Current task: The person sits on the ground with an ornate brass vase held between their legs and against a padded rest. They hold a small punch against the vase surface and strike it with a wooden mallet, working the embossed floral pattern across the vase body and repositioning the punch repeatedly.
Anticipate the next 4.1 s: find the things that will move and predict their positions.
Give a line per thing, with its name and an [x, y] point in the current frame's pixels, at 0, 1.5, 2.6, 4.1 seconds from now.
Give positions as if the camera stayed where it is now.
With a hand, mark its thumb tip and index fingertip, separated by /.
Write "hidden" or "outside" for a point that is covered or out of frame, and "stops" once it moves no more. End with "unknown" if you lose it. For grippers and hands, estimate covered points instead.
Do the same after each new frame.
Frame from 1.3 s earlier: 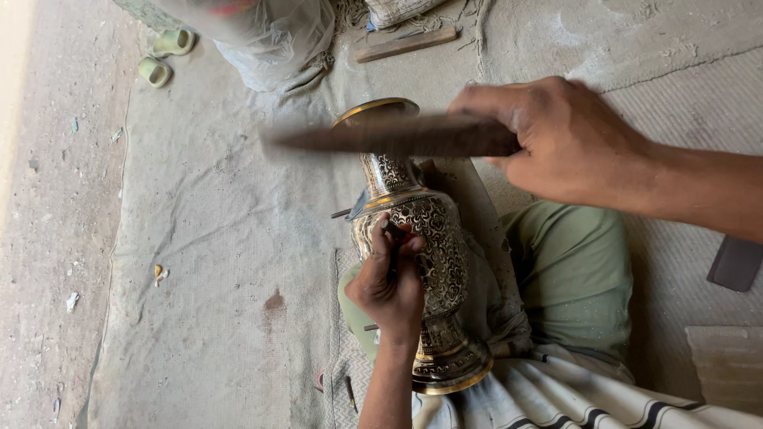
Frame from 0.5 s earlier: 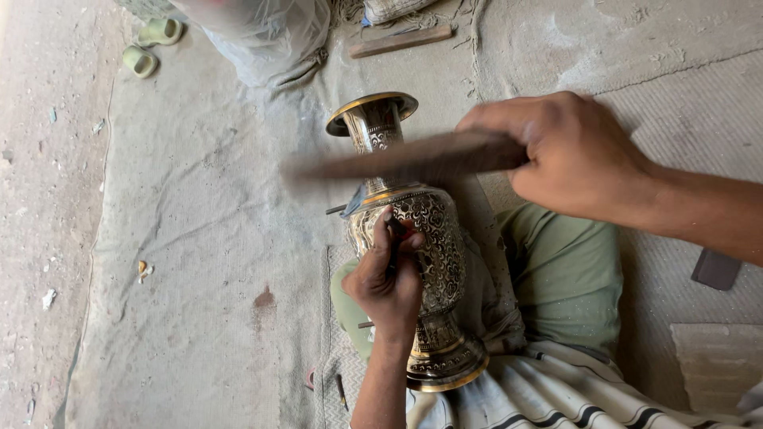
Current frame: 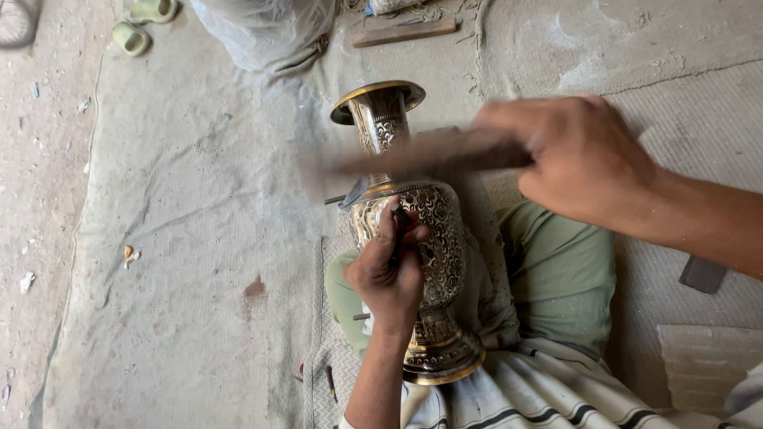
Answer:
flat wooden mallet stick: [459, 151] [472, 179] [462, 140] [479, 196]
small metal punch with red band: [402, 219] [424, 234] [421, 235] [434, 232]
left hand: [406, 235]/[395, 199] [418, 247]/[423, 212] [419, 251]/[420, 215] [422, 248]/[427, 207]
right hand: [512, 162]/[482, 129] [518, 204]/[491, 174] [517, 177]/[509, 160] [519, 191]/[508, 178]

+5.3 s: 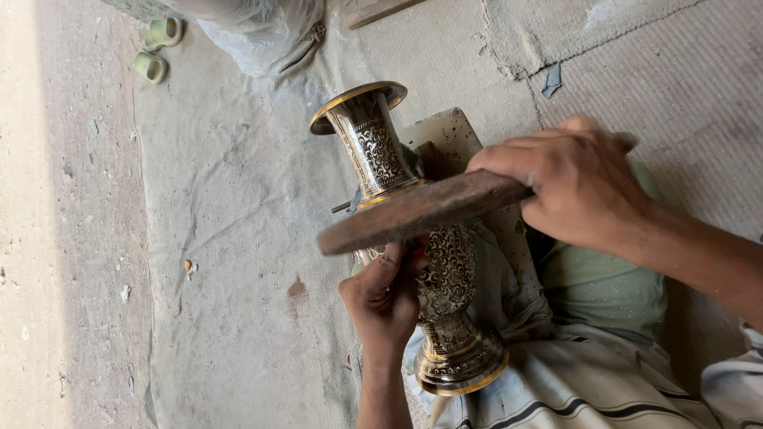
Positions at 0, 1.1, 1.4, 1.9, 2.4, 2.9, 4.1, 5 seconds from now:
flat wooden mallet stick: [465, 197] [443, 193] [426, 185] [389, 152] [392, 174] [484, 158] [418, 198] [455, 210]
small metal punch with red band: [415, 245] [398, 254] [389, 248] [386, 248] [388, 252] [336, 278] [406, 287] [403, 283]
left hand: [405, 270]/[406, 221] [396, 265]/[378, 234] [392, 268]/[375, 235] [391, 273]/[372, 234] [389, 274]/[374, 238] [357, 288]/[326, 260] [413, 291]/[392, 277] [405, 291]/[380, 275]
right hand: [497, 187]/[475, 165] [469, 174]/[438, 162] [465, 174]/[434, 163] [461, 175]/[420, 161] [444, 192]/[417, 165] [511, 212]/[505, 168] [492, 196]/[464, 181] [473, 180]/[430, 186]

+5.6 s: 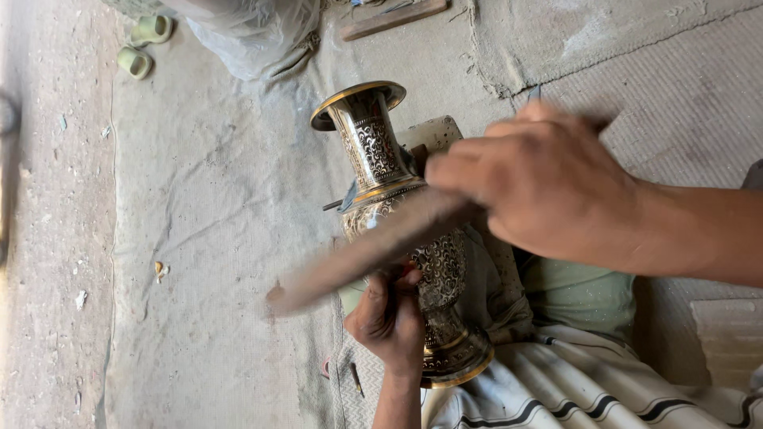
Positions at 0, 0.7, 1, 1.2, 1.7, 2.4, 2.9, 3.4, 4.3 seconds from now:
flat wooden mallet stick: [435, 212] [357, 189] [454, 150] [373, 171] [392, 186] [336, 191] [392, 206] [437, 172] [457, 167]
small metal punch with red band: [403, 271] [375, 270] [369, 258] [368, 258] [366, 259] [361, 264] [375, 264] [360, 254] [368, 249]
left hand: [400, 278]/[379, 253] [391, 276]/[354, 253] [383, 267]/[349, 241] [378, 266]/[347, 242] [373, 266]/[357, 245] [377, 268]/[346, 245] [376, 269]/[351, 247] [370, 260]/[363, 243] [382, 257]/[356, 230]
right hand: [477, 197]/[459, 190] [458, 187]/[436, 184] [478, 135]/[435, 130] [422, 162]/[389, 144] [427, 158]/[405, 164] [423, 165]/[401, 177] [408, 170]/[394, 181] [466, 158]/[435, 148] [481, 157]/[439, 142]

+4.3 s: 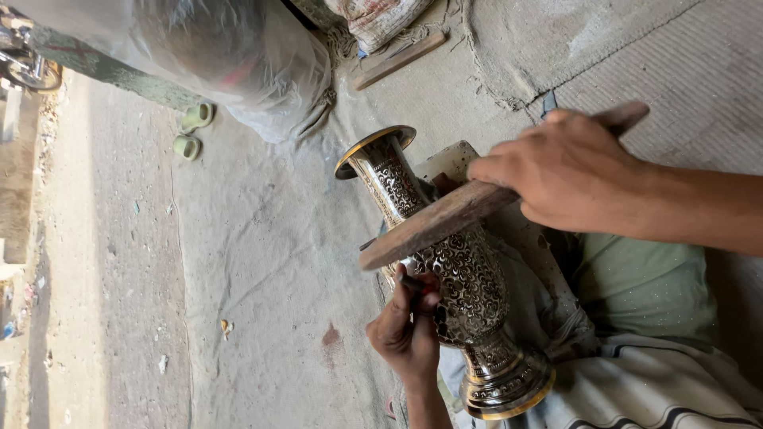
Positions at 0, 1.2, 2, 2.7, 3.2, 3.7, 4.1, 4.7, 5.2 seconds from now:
flat wooden mallet stick: [489, 194] [439, 199] [403, 198] [495, 217] [487, 216] [511, 158] [484, 201] [503, 178] [530, 213]
small metal punch with red band: [416, 285] [412, 281] [414, 281] [426, 270] [432, 273] [435, 264] stops
left hand: [432, 290]/[402, 268] [427, 286]/[415, 268] [432, 284]/[423, 273] [437, 285]/[421, 253] [440, 285]/[437, 263] [437, 277]/[435, 245] [444, 277]/[437, 247] [444, 277]/[433, 244] [445, 275]/[443, 252]
right hand: [511, 181]/[467, 174] [490, 188]/[454, 186] [475, 194]/[459, 199] [544, 217]/[512, 194] [529, 214]/[508, 206] [526, 202]/[516, 188] [537, 200]/[520, 194] [561, 213]/[539, 189] [569, 215]/[559, 197]

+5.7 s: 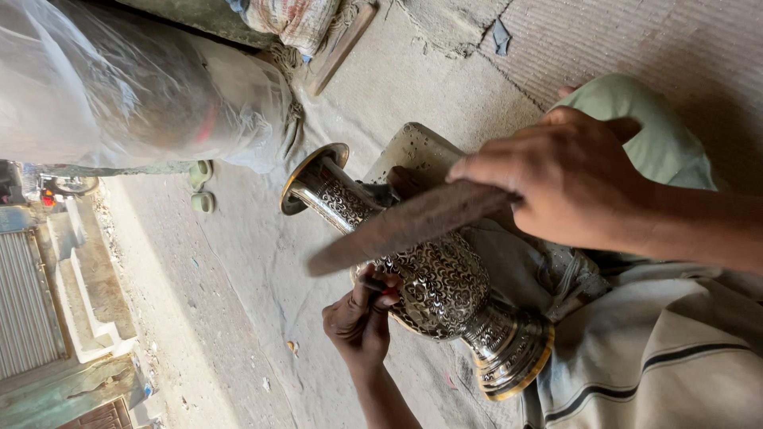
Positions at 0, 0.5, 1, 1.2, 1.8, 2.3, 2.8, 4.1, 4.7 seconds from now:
flat wooden mallet stick: [465, 200] [472, 214] [510, 150] [487, 200] [476, 188] [475, 218] [476, 192] [505, 245] [510, 235]
small metal punch with red band: [379, 285] [380, 287] [392, 277] [395, 280] [390, 273] [390, 274] [390, 273] [366, 315] [421, 308]
left hand: [385, 288]/[379, 273] [392, 293]/[370, 266] [393, 290]/[391, 257] [393, 292]/[392, 262] [394, 284]/[384, 257] [393, 280]/[391, 261] [397, 282]/[387, 256] [382, 323]/[351, 290] [429, 316]/[421, 288]
right hand: [494, 187]/[475, 180] [536, 214]/[514, 199] [509, 224]/[505, 195] [505, 227]/[493, 210] [502, 215]/[497, 201] [517, 216]/[491, 191] [525, 209]/[498, 191] [537, 277]/[535, 235] [537, 261]/[523, 226]

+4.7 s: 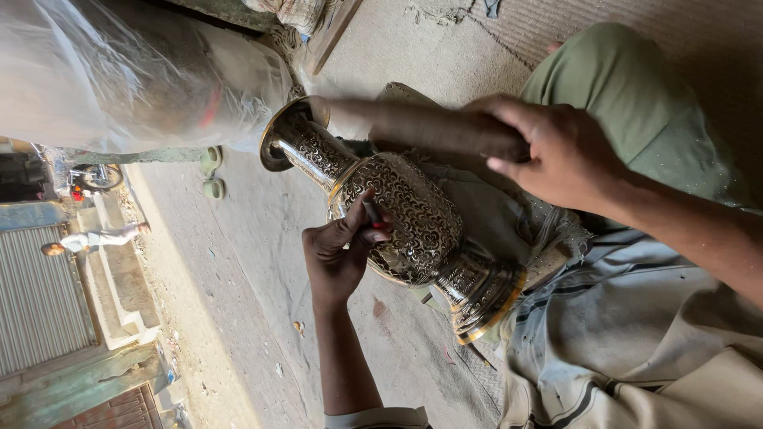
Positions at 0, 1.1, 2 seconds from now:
flat wooden mallet stick: [447, 130] [453, 137] [454, 177]
right hand: [477, 157]/[457, 117] [482, 180]/[475, 149] [494, 168]/[474, 149]

